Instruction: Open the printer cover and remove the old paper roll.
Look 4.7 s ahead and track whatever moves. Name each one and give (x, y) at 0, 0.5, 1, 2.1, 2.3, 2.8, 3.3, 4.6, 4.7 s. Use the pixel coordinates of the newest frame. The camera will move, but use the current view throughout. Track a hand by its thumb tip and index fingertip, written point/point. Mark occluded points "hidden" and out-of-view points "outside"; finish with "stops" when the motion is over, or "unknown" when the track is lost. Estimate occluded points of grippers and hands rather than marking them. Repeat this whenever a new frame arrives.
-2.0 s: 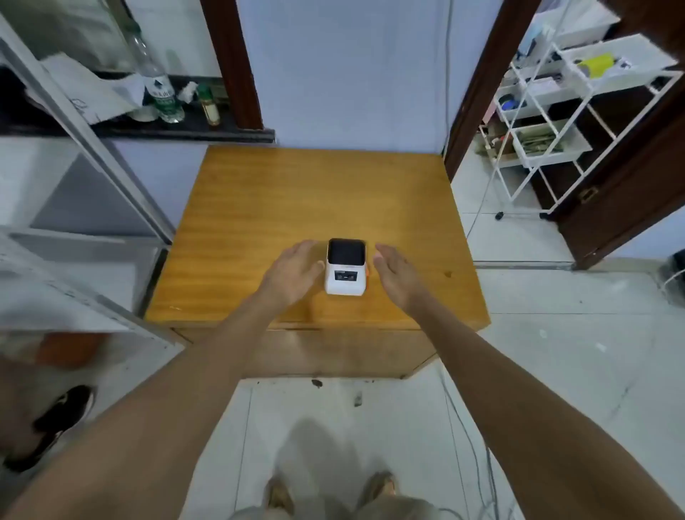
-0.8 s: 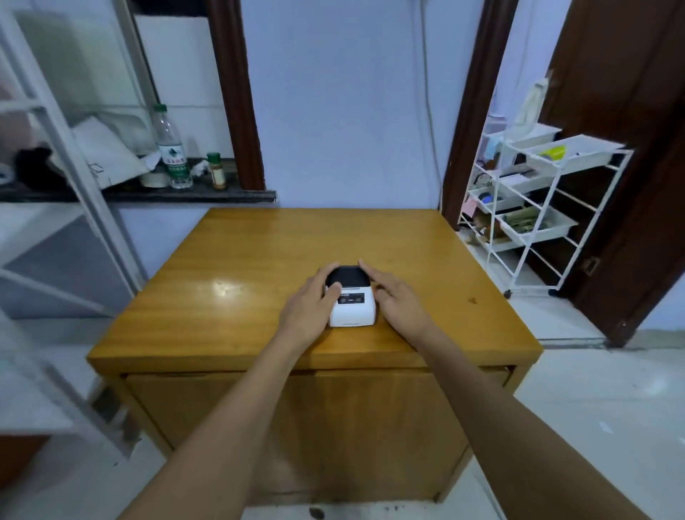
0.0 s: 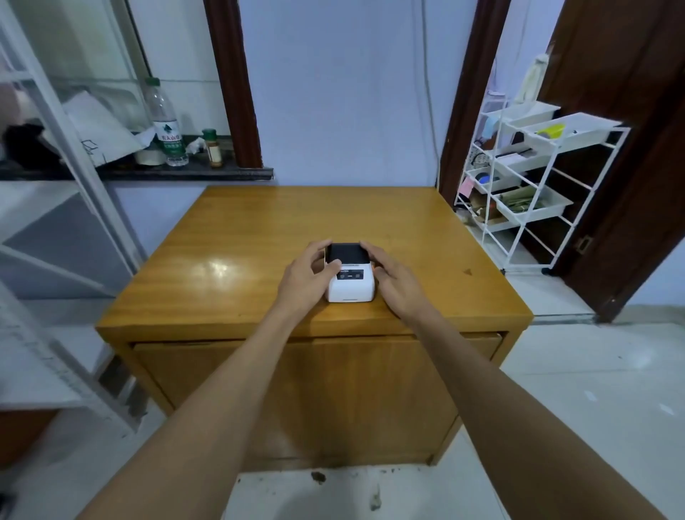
black printer cover: (348, 253) (348, 253) (348, 253) (348, 253) (348, 253) (348, 253) (346, 246) (345, 228) (345, 228)
left hand: (338, 260)/(331, 239) (329, 259)/(338, 242) (329, 259)/(338, 247) (329, 260)/(339, 247) (329, 260)/(338, 246) (333, 261)/(320, 235) (334, 261)/(314, 228) (332, 259)/(339, 248) (330, 260)/(339, 253)
right hand: (380, 268)/(363, 245) (376, 269)/(360, 242) (377, 269)/(359, 243) (380, 275)/(362, 243) (379, 273)/(363, 239) (363, 260)/(362, 238) (362, 245)/(361, 232) (370, 251)/(367, 247) (365, 249)/(359, 252)

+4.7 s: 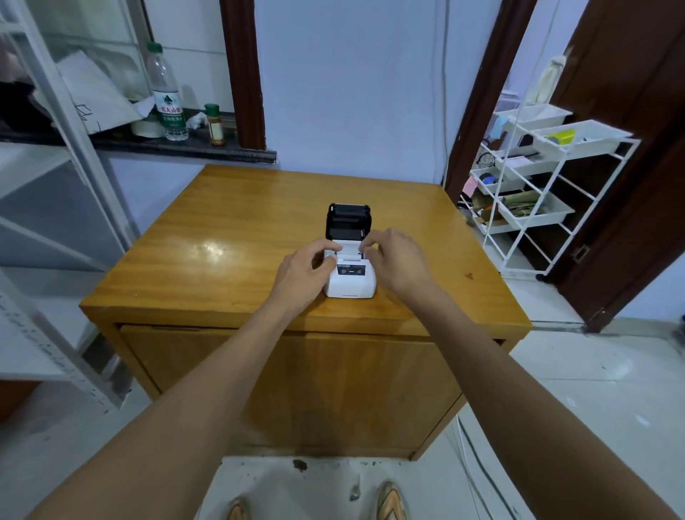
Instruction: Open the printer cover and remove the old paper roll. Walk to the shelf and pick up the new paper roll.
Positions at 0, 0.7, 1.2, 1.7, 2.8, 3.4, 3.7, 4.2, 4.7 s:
thin white paper roll: (349, 251) (349, 252) (350, 253) (364, 226) (397, 266) stops
left hand: (331, 254)/(340, 248) (329, 254)/(333, 254) (329, 253)/(334, 256) (331, 251)/(337, 255) (331, 252)/(335, 236) (334, 255)/(328, 241) (335, 255)/(319, 226) (302, 196)/(277, 200) (470, 106)/(438, 124)
right hand: (368, 246)/(361, 248) (360, 254)/(351, 260) (353, 249)/(366, 257) (367, 229)/(360, 228) (394, 274)/(398, 279) (395, 278)/(394, 273) (396, 280)/(407, 254) (455, 211)/(461, 219) (562, 135)/(574, 186)

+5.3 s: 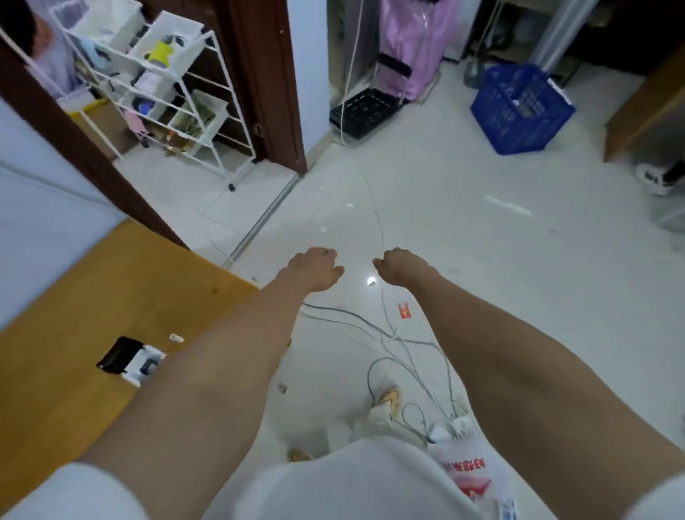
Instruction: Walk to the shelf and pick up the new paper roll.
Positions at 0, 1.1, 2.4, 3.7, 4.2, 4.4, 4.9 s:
left hand: (342, 266)/(331, 252) (553, 275)/(541, 270) outside outside outside outside outside
right hand: (379, 259)/(390, 262) (574, 302)/(569, 316) outside outside outside outside outside

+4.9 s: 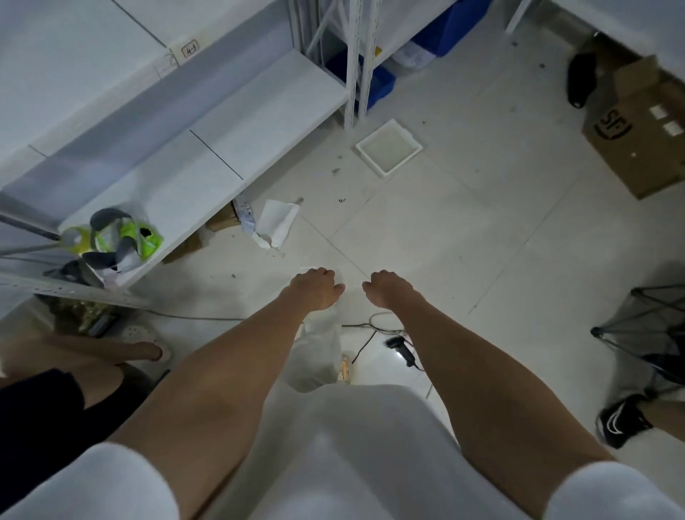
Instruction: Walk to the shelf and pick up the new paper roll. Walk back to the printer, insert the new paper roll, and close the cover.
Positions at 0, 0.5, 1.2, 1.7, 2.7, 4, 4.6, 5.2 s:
thick white paper roll: hidden outside outside outside outside outside outside (224, 89)
left hand: (337, 283)/(326, 275) (328, 179)/(316, 183) (293, 72)/(282, 73) outside outside outside outside (224, 83)/(229, 88)
right hand: (370, 282)/(377, 283) (359, 171)/(366, 177) (347, 75)/(354, 82) outside outside outside outside (234, 69)/(223, 72)

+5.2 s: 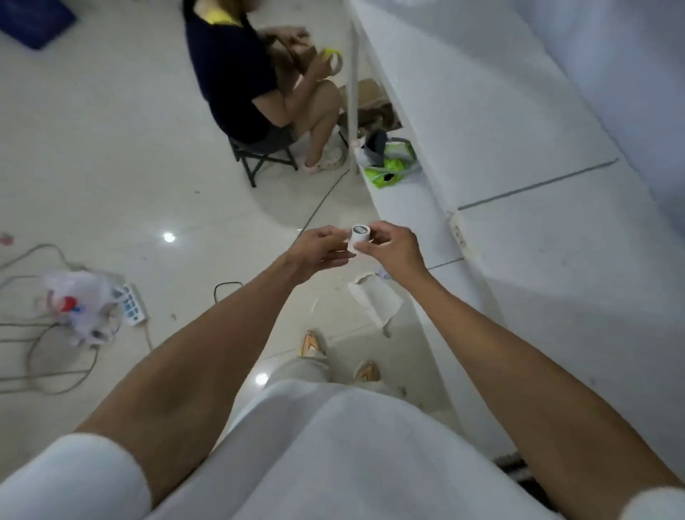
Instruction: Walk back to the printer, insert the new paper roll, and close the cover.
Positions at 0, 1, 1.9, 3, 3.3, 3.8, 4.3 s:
thick white paper roll: (359, 238) (127, 296) (72, 213) outside outside outside outside
left hand: (350, 235)/(351, 241) (112, 300)/(126, 300) (53, 208)/(68, 213) outside outside outside outside
right hand: (356, 248)/(360, 237) (114, 305)/(114, 294) (61, 211)/(61, 205) outside outside outside outside

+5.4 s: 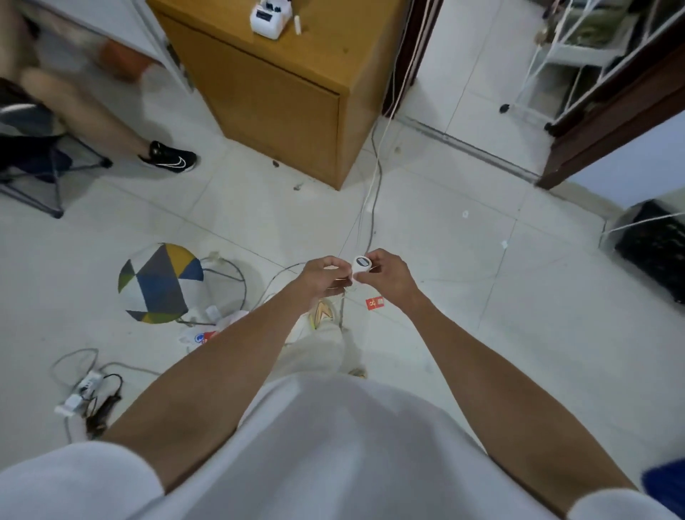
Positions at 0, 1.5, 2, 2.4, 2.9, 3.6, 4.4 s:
thick white paper roll: (362, 267) (261, 25) outside outside outside outside (276, 4)
left hand: (350, 273)/(349, 271) (260, 17)/(258, 33) outside outside outside/(255, 8) (272, 1)/(257, 9) outside/(253, 9)
right hand: (355, 279)/(362, 267) (260, 28)/(267, 22) outside outside outside outside (273, 7)/(273, 2)

